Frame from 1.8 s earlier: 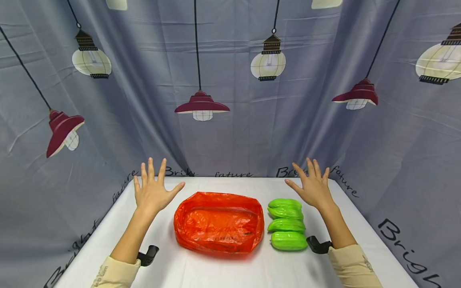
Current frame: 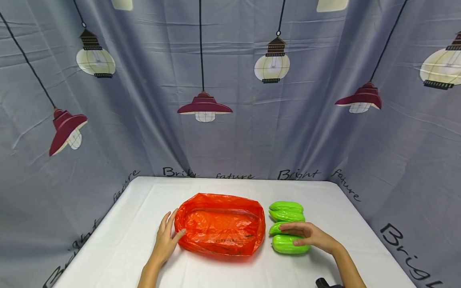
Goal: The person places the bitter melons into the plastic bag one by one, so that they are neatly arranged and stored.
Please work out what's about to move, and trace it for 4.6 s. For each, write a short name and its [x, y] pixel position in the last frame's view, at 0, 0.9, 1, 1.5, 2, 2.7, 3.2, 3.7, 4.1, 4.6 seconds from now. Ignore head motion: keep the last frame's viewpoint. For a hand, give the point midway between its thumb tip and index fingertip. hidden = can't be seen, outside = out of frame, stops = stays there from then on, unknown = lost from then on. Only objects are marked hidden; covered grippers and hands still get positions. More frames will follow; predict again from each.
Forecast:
green bitter melon: [291, 245] [295, 250] [295, 251] [295, 251] [296, 250] [290, 243] [283, 228] [265, 214] [247, 207] [222, 203]
right hand: [294, 236] [292, 247] [292, 248] [293, 249] [293, 249] [294, 240] [288, 225] [271, 209] [251, 201] [227, 197]

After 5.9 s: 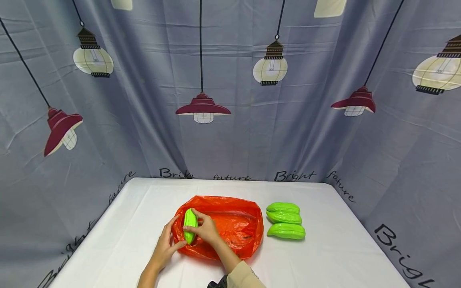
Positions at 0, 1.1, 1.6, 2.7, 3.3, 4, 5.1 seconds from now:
right hand: [191, 218] [191, 219] [195, 216] [254, 191] [287, 203] [292, 222] [292, 237]

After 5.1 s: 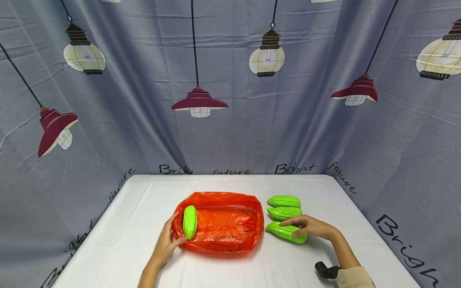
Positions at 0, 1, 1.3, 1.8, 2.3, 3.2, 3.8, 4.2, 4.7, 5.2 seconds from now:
green bitter melon: [287, 232] [286, 237] [285, 234] [281, 214] [270, 201] [236, 200] [216, 212] [209, 218] [205, 222] [203, 224]
right hand: [292, 231] [290, 236] [289, 232] [287, 215] [276, 205] [239, 205] [217, 215] [209, 219] [206, 223] [203, 225]

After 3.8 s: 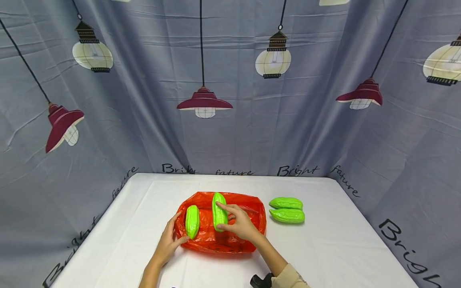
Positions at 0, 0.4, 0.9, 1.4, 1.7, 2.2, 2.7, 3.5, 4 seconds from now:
green bitter melon: [220, 212] [212, 218] [208, 222] stops
right hand: [220, 215] [212, 219] [208, 223] [206, 224] [206, 223] [207, 221] [214, 220] [231, 212] [252, 195]

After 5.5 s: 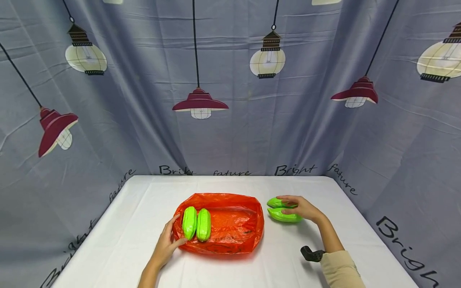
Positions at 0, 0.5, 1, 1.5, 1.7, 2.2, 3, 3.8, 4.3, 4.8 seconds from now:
green bitter melon: [285, 215] [285, 213] [287, 217] [286, 219] [286, 219] [285, 220] [278, 208] [260, 195] [240, 196] [226, 205]
right hand: [285, 206] [288, 211] [289, 216] [289, 218] [289, 219] [288, 218] [282, 208] [265, 196] [244, 199] [230, 206]

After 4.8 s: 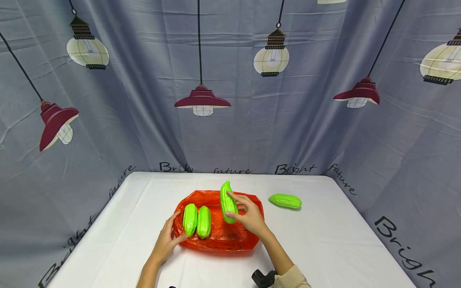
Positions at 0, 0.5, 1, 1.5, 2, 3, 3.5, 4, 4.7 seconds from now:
green bitter melon: [228, 202] [222, 213] [219, 221] stops
right hand: [232, 204] [224, 212] [221, 219] [220, 219] [219, 221] [222, 219] [228, 215] [247, 199] [281, 175]

